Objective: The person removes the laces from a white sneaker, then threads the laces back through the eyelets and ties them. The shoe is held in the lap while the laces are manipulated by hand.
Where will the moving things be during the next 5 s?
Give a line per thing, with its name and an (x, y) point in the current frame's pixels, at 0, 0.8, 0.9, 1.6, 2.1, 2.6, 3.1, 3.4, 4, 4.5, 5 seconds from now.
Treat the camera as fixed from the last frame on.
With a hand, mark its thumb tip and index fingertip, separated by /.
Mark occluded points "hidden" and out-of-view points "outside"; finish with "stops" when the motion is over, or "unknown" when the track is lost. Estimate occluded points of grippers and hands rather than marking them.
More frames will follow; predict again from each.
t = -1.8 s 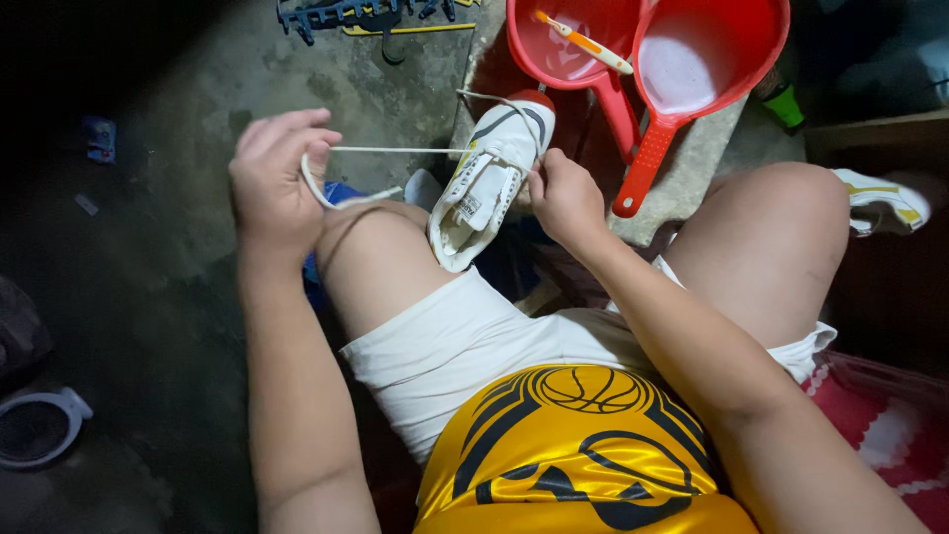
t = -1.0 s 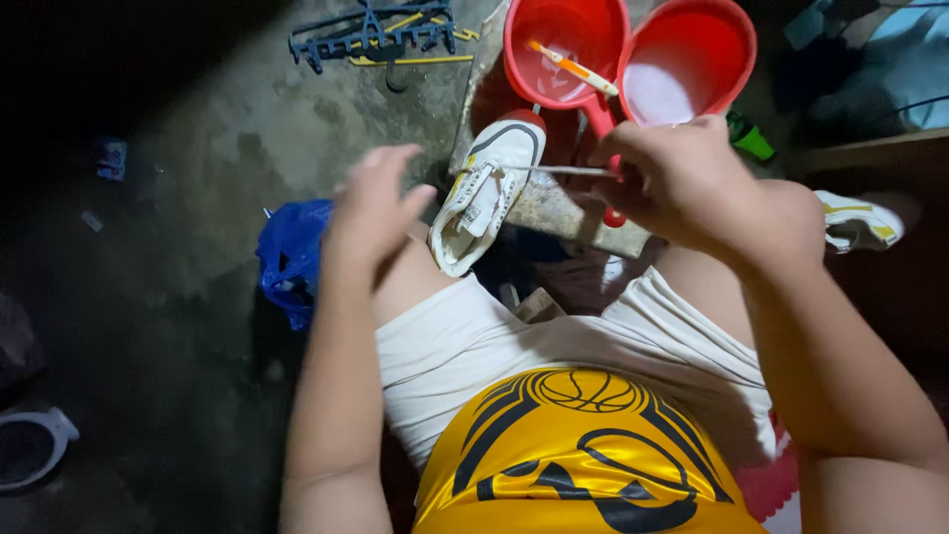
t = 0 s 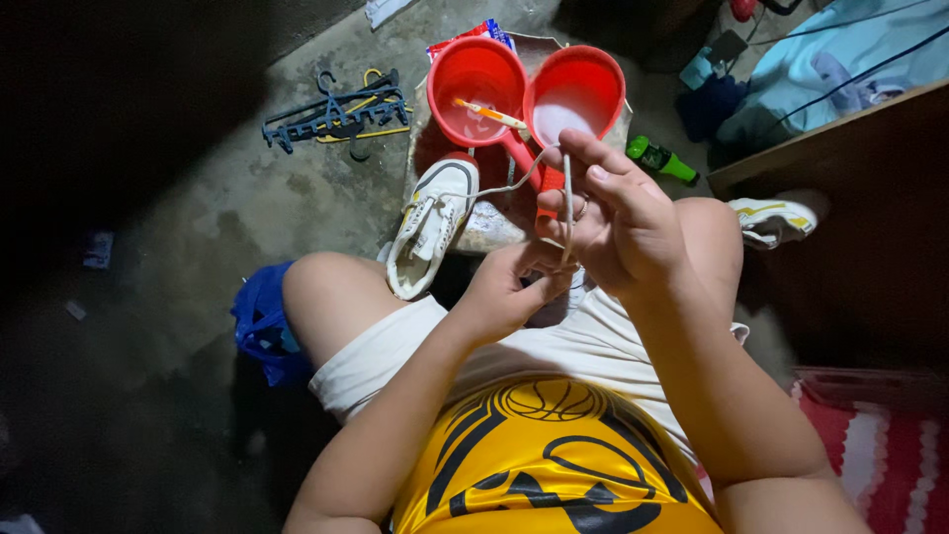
white sneaker with red toe: (433, 224) (415, 215) (412, 214) (414, 229) (413, 225) (415, 226) (418, 225) (419, 226) (424, 229) (424, 224) (428, 223)
white shoelace: (546, 175) (481, 276) (484, 276) (438, 239) (439, 238) (437, 240) (436, 241) (436, 240) (440, 243) stops
left hand: (567, 281)/(571, 269) (481, 291)/(476, 279) (474, 288)/(467, 265) (446, 273)/(435, 250) (444, 269)/(436, 247) (445, 269)/(437, 248) (444, 268)/(437, 248) (443, 261)/(437, 250) (437, 259)/(441, 252) (441, 259)/(434, 252) (445, 253)/(439, 250)
right hand: (596, 175)/(569, 139) (484, 283)/(477, 273) (505, 271)/(505, 268) (458, 235)/(453, 229) (462, 241)/(454, 231) (461, 244)/(452, 236) (453, 249)/(451, 238) (459, 252)/(455, 240) (458, 258)/(453, 244) (460, 261)/(451, 244) (461, 262)/(453, 230)

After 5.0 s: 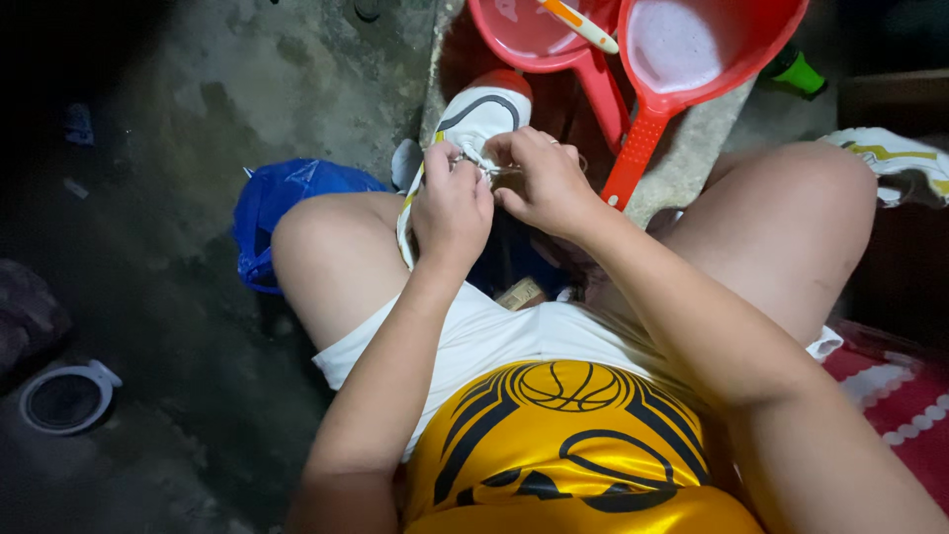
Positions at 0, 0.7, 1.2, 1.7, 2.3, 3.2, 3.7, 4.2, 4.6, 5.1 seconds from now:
white shoelace: (486, 166) (496, 164) (495, 160) (493, 161) (486, 163) (495, 164) (499, 161) (501, 214) (500, 275) (567, 345)
left hand: (483, 181)/(475, 176) (493, 182)/(481, 169) (489, 175)/(481, 168) (480, 178)/(475, 177) (478, 187)/(473, 187) (482, 179)/(475, 173) (479, 249)/(472, 246) (486, 283)/(472, 276) (477, 228)/(456, 209) (484, 200)/(474, 196)
right hand: (502, 195)/(496, 152) (504, 195)/(499, 147) (505, 195)/(498, 144) (505, 199)/(497, 146) (509, 178)/(505, 162) (508, 181)/(498, 128) (515, 195)/(511, 123) (497, 244)/(480, 228) (504, 326)/(487, 310) (592, 421)/(575, 396)

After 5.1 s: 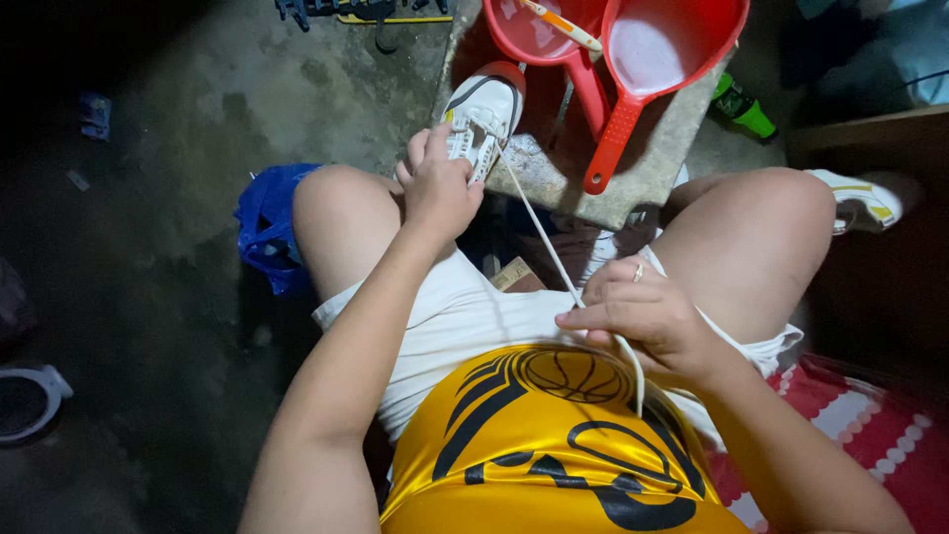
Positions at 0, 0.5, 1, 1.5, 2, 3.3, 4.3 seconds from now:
white sneaker with red toe: (476, 141) (494, 134) (502, 152) stops
white shoelace: (558, 264) (577, 269) (523, 199) (499, 126) (499, 126) (466, 125) (631, 190)
left hand: (480, 190)/(471, 187) (513, 181)/(500, 181) (495, 188)/(476, 126) (462, 165)/(454, 124) (488, 170)/(459, 113) (444, 124)/(448, 88) (491, 179)/(466, 128)
right hand: (579, 341)/(563, 321) (614, 382)/(586, 360) (525, 229)/(529, 180) (528, 189)/(536, 138) (514, 184)/(536, 137) (529, 168)/(529, 179) (771, 279)/(732, 265)

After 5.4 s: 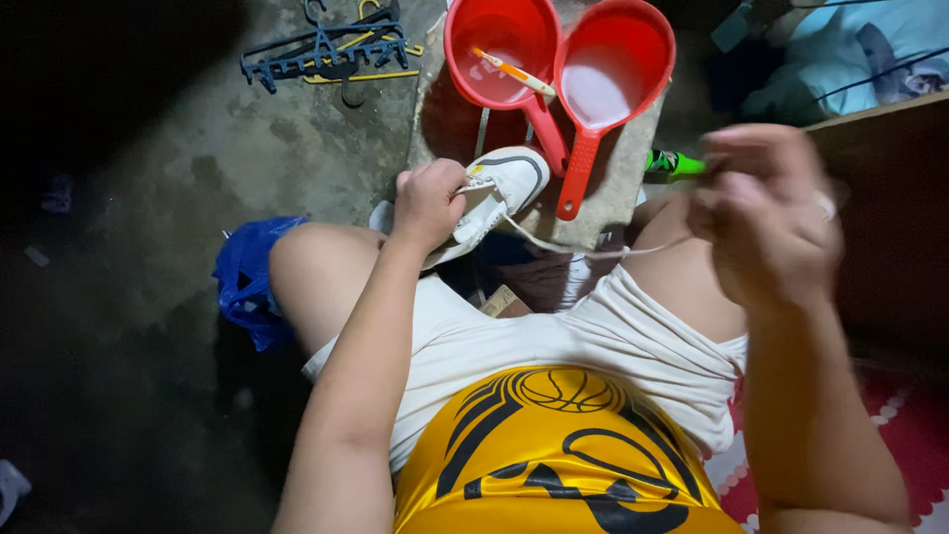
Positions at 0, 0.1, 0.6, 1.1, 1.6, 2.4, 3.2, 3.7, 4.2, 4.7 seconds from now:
white shoelace: (586, 252) (559, 251) (494, 187) (491, 194) (491, 195) (485, 194) (487, 198) (478, 202) (481, 204) (481, 194)
left hand: (461, 194)/(463, 184) (464, 196)/(465, 187) (468, 207)/(474, 180) (468, 207)/(472, 188) (467, 206)/(471, 189) (467, 205)/(471, 189) (471, 211)/(467, 196) (472, 209)/(466, 201) (471, 202)/(460, 190) (472, 194)/(467, 186)
right hand: (722, 183)/(714, 157) (633, 170)/(628, 160) (497, 187)/(498, 181) (500, 192)/(494, 185) (500, 195)/(497, 188) (499, 199)/(491, 188) (496, 202)/(496, 193) (483, 210)/(487, 201) (486, 210)/(484, 194) (487, 207)/(490, 182)

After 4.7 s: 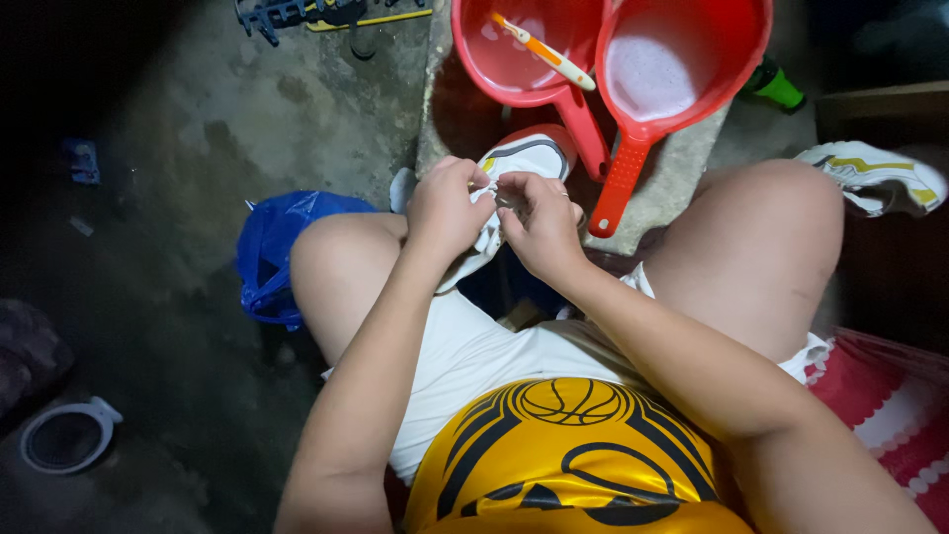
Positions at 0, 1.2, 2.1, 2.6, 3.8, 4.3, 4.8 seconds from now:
white sneaker with red toe: (498, 196) (490, 202) (488, 196) (477, 205) (492, 208) stops
white shoelace: (495, 196) (403, 189) (314, 206) (445, 183) (453, 175) (460, 157) (584, 127)
left hand: (485, 196)/(479, 185) (270, 211)/(272, 208) (117, 266)/(119, 256) (417, 153)/(407, 126) (446, 134)/(439, 69) (443, 117)/(434, 56) (525, 134)/(487, 55)
right hand: (502, 211)/(506, 183) (491, 256)/(497, 240) (516, 232)/(521, 218) (508, 246)/(507, 218) (516, 223)/(516, 167) (504, 250)/(491, 247) (637, 224)/(625, 213)

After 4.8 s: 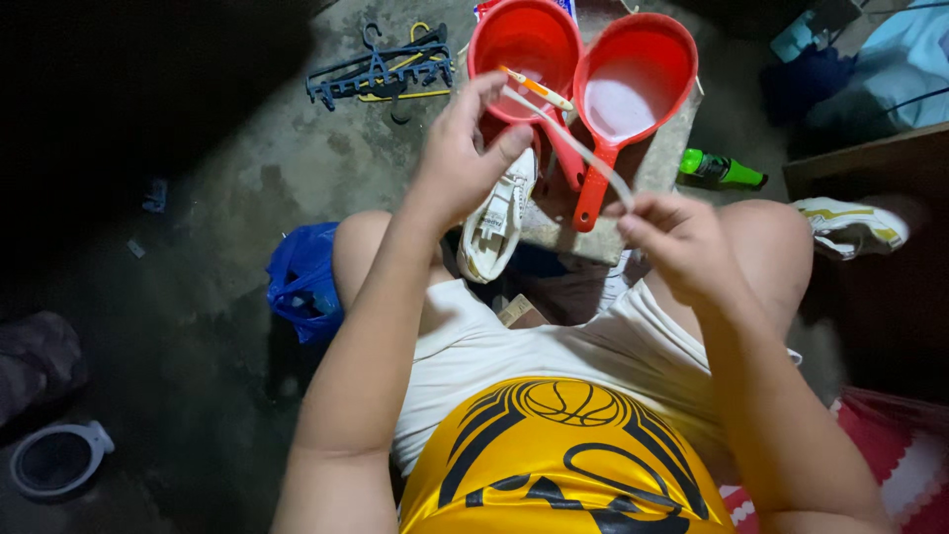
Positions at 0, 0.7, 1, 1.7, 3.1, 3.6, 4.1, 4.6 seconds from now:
white sneaker with red toe: (498, 208) (502, 192) (495, 214) (471, 226) (473, 220) stops
white shoelace: (571, 139) (601, 133) (597, 135) (483, 184) stops
left hand: (525, 135)/(500, 83) (519, 222)/(506, 211) (482, 236)/(475, 229) (464, 233)/(459, 223) (477, 238)/(472, 229) stops
right hand: (617, 225)/(608, 217) (688, 135)/(687, 113) (673, 129)/(669, 113) (495, 224)/(493, 217) (495, 227)/(492, 220) stops

